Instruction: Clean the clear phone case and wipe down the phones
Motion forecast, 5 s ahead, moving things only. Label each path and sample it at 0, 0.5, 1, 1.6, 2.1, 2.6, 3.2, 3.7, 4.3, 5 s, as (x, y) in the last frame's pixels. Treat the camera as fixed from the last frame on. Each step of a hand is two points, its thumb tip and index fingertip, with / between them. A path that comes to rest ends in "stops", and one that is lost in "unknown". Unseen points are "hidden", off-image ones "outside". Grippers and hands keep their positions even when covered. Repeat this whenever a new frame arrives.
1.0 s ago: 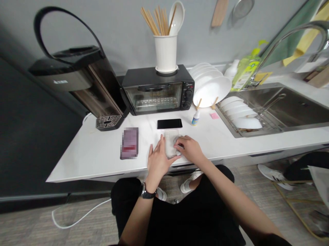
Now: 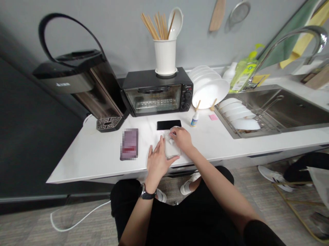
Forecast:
clear phone case: (172, 145) (172, 145) (171, 146) (172, 146) (172, 146) (164, 140) (172, 146) (174, 145) stops
pink smartphone: (169, 124) (169, 124) (169, 124) (169, 124) (169, 124) (169, 124) (169, 124) (171, 125) (167, 116) (163, 116)
small gray cleaning cloth: (172, 137) (177, 147) (169, 151) (169, 136) (176, 146) (187, 142) (186, 144) (186, 142) (184, 130) (163, 125)
left hand: (176, 155)/(163, 135) (175, 154)/(165, 133) (173, 155)/(163, 135) (176, 155)/(164, 135) (176, 155)/(169, 138) (153, 146)/(163, 144) (161, 144)/(157, 146) (174, 131)/(173, 118) (161, 110)/(172, 112) (157, 110)/(166, 110)
right hand: (171, 134)/(170, 135) (174, 148)/(175, 150) (165, 145)/(165, 147) (169, 134)/(169, 135) (177, 148)/(178, 151) (187, 136)/(188, 140) (185, 138)/(185, 141) (185, 137)/(186, 140) (183, 125)/(183, 127) (160, 125)/(160, 128)

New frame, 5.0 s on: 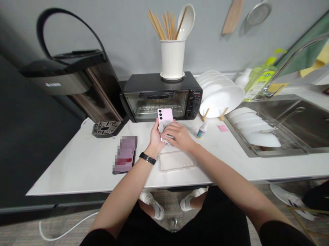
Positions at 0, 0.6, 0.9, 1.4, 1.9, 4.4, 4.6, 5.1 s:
pink smartphone: (166, 124) (176, 133) (170, 128) (168, 127) (170, 127) (172, 130) (174, 133) (163, 125)
small gray cleaning cloth: (165, 135) (179, 123) (168, 132) (175, 125) (167, 129) (177, 121) (175, 120) (173, 129)
left hand: (159, 118)/(169, 118) (172, 121)/(179, 121) (165, 120)/(171, 122) (161, 119)/(170, 117) (163, 120)/(171, 118) (166, 121)/(175, 122) (168, 123)/(175, 124) (156, 119)/(165, 116)
right hand: (161, 136)/(161, 138) (176, 118)/(175, 120) (164, 132)/(164, 135) (172, 123)/(170, 124) (164, 132)/(162, 132) (176, 119)/(171, 116) (173, 122)/(167, 120) (169, 131)/(164, 131)

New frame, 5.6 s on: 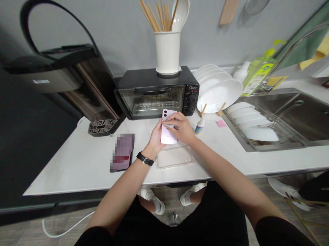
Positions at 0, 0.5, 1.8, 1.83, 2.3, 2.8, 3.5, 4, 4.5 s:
pink smartphone: (169, 127) (163, 123) (171, 128) (170, 127) (163, 123) (168, 126) (162, 124) (158, 122) (170, 127)
small gray cleaning cloth: (168, 126) (172, 122) (169, 121) (168, 126) (171, 122) (165, 130) (172, 117) (168, 124) (170, 124)
left hand: (163, 118)/(171, 118) (155, 116)/(164, 112) (166, 119)/(174, 118) (163, 118)/(172, 117) (155, 116)/(164, 111) (161, 118)/(169, 116) unknown
right hand: (164, 126)/(159, 125) (168, 121)/(164, 119) (166, 122)/(162, 123) (164, 125)/(160, 126) (167, 121)/(163, 121) (166, 129)/(157, 132) (174, 118)/(165, 116) (171, 126)/(161, 127) (171, 124)/(161, 122)

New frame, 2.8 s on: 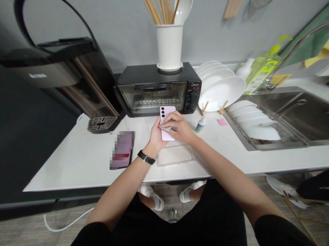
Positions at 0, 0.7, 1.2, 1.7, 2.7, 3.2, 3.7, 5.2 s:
pink smartphone: (168, 124) (162, 121) (158, 120) (170, 125) (171, 126) (163, 121) hidden hidden
small gray cleaning cloth: (166, 128) (173, 114) (168, 122) (170, 122) (169, 122) (172, 120) (168, 125) (163, 129)
right hand: (166, 127)/(158, 129) (175, 116)/(166, 114) (171, 124)/(161, 125) (172, 122)/(161, 120) (170, 122)/(163, 120) (172, 121)/(166, 118) (166, 124)/(161, 122) (165, 128)/(155, 126)

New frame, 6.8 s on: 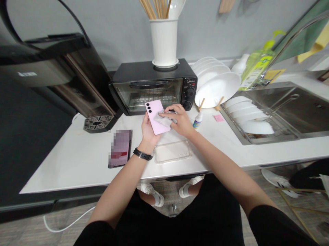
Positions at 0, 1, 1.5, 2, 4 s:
pink smartphone: (157, 117) (168, 123) (168, 123) (158, 118) (163, 120)
small gray cleaning cloth: (164, 120) (170, 111) (168, 113) (160, 128) (159, 117)
left hand: (148, 112)/(157, 105) (162, 113)/(171, 113) (162, 114)/(170, 114) (151, 112)/(159, 108) (158, 113)/(164, 111)
right hand: (170, 118)/(157, 115) (174, 112)/(165, 104) (172, 112)/(162, 107) (161, 126)/(153, 128) (159, 125)/(153, 114)

